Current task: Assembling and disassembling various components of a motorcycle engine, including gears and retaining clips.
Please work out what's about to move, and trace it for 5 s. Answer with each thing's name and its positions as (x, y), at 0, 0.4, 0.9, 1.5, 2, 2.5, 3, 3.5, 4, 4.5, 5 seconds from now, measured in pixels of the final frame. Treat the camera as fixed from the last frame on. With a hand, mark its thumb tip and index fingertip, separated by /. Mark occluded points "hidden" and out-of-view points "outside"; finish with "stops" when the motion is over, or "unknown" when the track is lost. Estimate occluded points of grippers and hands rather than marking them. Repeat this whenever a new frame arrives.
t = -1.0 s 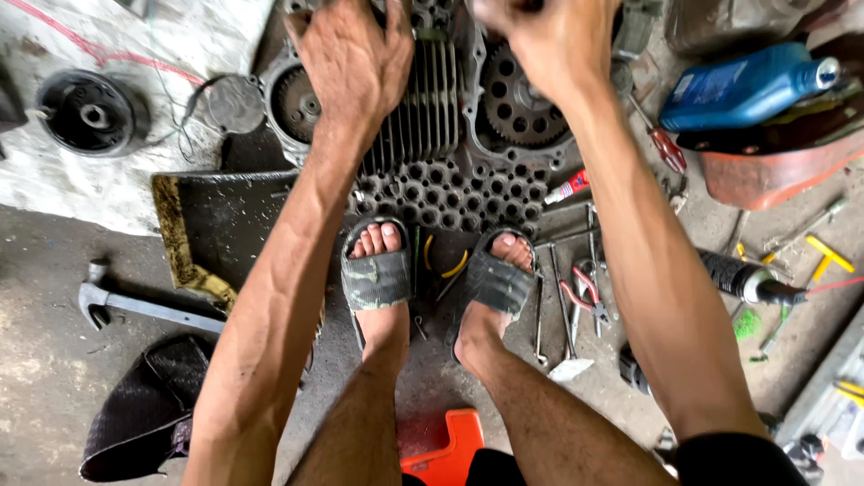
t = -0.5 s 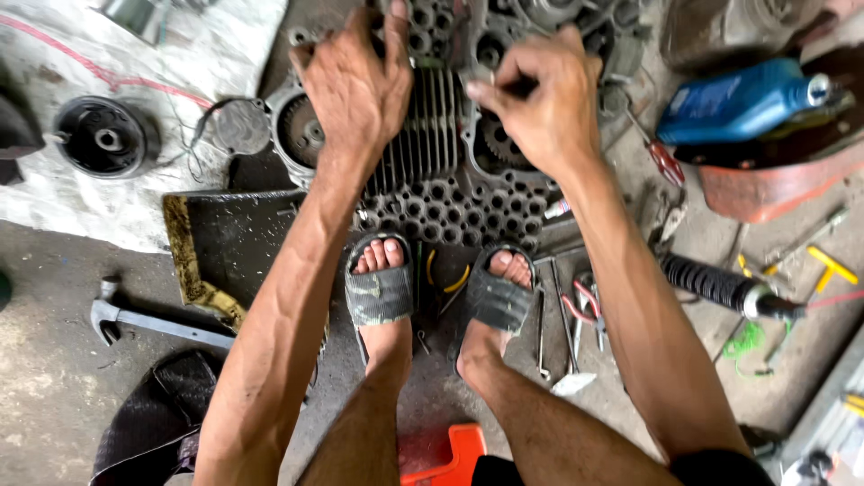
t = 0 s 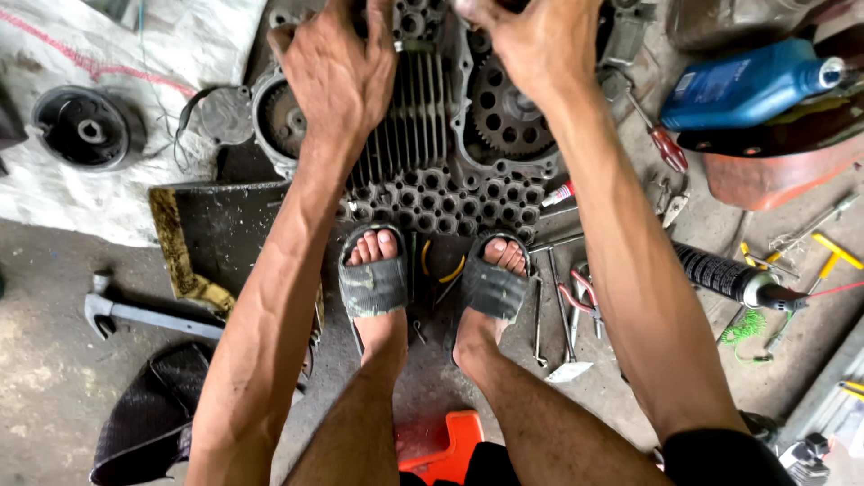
small metal tool: (468, 55) (468, 49) outside (464, 1) (462, 57) (478, 1) (468, 65) (464, 73) (460, 81) (454, 27) (455, 136)
left hand: outside/(375, 14) outside/(375, 24) outside/(379, 28) outside/(375, 28) outside/(377, 30) outside/(378, 31) outside/(376, 29) outside outside/(373, 22) outside/(367, 22) outside/(375, 20)

